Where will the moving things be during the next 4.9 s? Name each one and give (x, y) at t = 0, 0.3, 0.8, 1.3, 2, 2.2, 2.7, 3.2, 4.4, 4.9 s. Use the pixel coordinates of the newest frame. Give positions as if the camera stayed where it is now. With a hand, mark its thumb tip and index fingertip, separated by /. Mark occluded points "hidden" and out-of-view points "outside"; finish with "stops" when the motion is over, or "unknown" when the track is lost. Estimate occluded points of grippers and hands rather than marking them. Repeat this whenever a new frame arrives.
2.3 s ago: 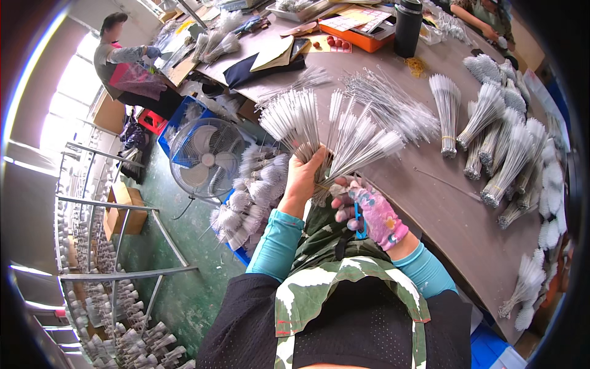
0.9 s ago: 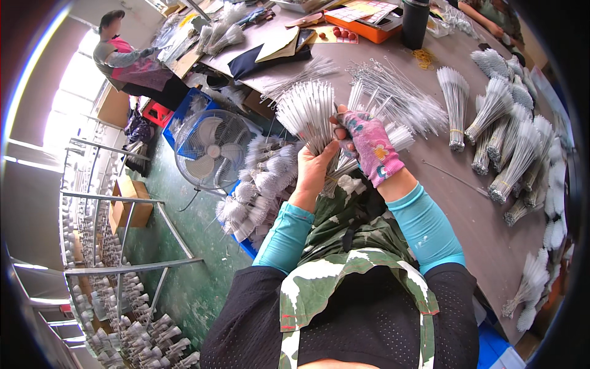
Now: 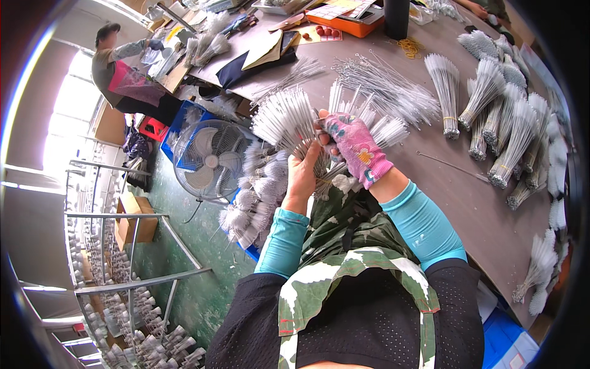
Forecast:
bundle of white wire brushes: (313, 134) (311, 133) (309, 132) (316, 138) (257, 130) (261, 139) (253, 147) (253, 147) (265, 144) (259, 142)
small blue-handled thread snips: hidden hidden hidden (371, 177) (315, 178) hidden hidden hidden hidden hidden
left hand: (314, 142)/(318, 134) (315, 142)/(321, 137) (317, 144)/(322, 136) (312, 142)/(319, 144) (272, 149)/(265, 131) (268, 155)/(266, 139) (269, 157)/(268, 145) (277, 159)/(273, 154) (294, 166)/(286, 145) (285, 171)/(279, 141)
right hand: (322, 113)/(317, 126) (321, 112)/(318, 124) (326, 111)/(320, 119) (355, 176)/(351, 183) (286, 161)/(281, 141) (286, 152)/(285, 141) (285, 153)/(285, 143) (286, 155)/(288, 144) (288, 158)/(287, 143) (289, 150)/(286, 144)

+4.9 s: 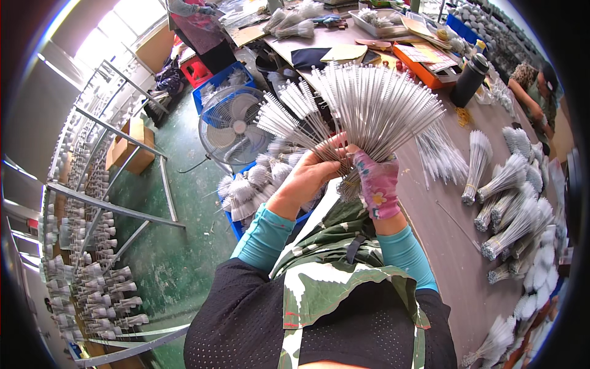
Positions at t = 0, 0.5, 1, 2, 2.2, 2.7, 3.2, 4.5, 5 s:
bundle of white wire brushes: (350, 125) (386, 138) (403, 162) stops
single thin wire brush: (460, 226) (460, 226) (460, 226) (383, 210) (386, 183) (374, 154) (366, 148) stops
small blue-handled thread snips: hidden hidden hidden (410, 216) (409, 210) (408, 200) (381, 178) (376, 180) (373, 174)
left hand: (339, 162)/(344, 136) (367, 175)/(370, 170) (373, 200)/(371, 169) (378, 190)/(385, 186) (381, 184)/(392, 182) (362, 162)/(371, 161) (353, 159)/(363, 152) (348, 160)/(357, 154) (350, 162)/(358, 154)
right hand: (353, 147)/(353, 140) (369, 154)/(365, 155) (467, 245)/(475, 233) (415, 213)/(415, 198) (415, 201)/(413, 184) (421, 175)/(390, 186) (386, 156)/(367, 177) (379, 159)/(363, 179) (377, 160)/(361, 177)

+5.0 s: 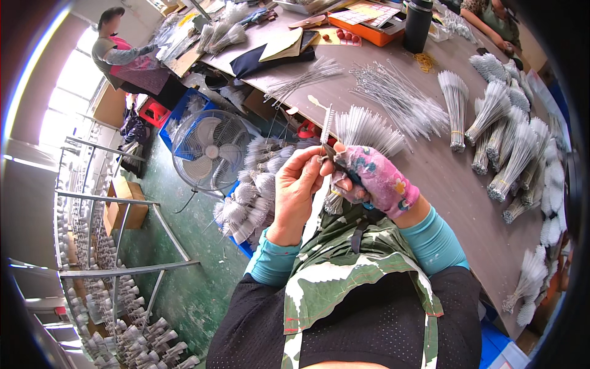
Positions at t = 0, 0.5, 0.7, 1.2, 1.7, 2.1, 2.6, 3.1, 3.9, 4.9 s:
single thin wire brush: (323, 146) (324, 147) (320, 145) (319, 147) (320, 148) (321, 149) (316, 147) (317, 146) (320, 148) (307, 144)
small blue-handled thread snips: (341, 164) (341, 165) (343, 168) (339, 171) (337, 170) (335, 166) (336, 157) (331, 148) (329, 150) (326, 163)
left hand: (315, 160)/(320, 149) (315, 161)/(320, 149) (313, 160)/(319, 147) (313, 161)/(316, 148) (314, 162)/(317, 148) (311, 163)/(316, 149) (312, 160)/(319, 148) (312, 163)/(318, 146) (313, 164)/(321, 148) (301, 157)/(305, 144)
right hand: (341, 149)/(330, 172) (341, 146)/(330, 172) (341, 148)/(330, 174) (335, 148)/(325, 175) (336, 148)/(324, 174) (336, 148)/(324, 175) (341, 148)/(329, 165) (332, 156)/(336, 141) (334, 159)/(336, 142) (324, 145)/(319, 174)

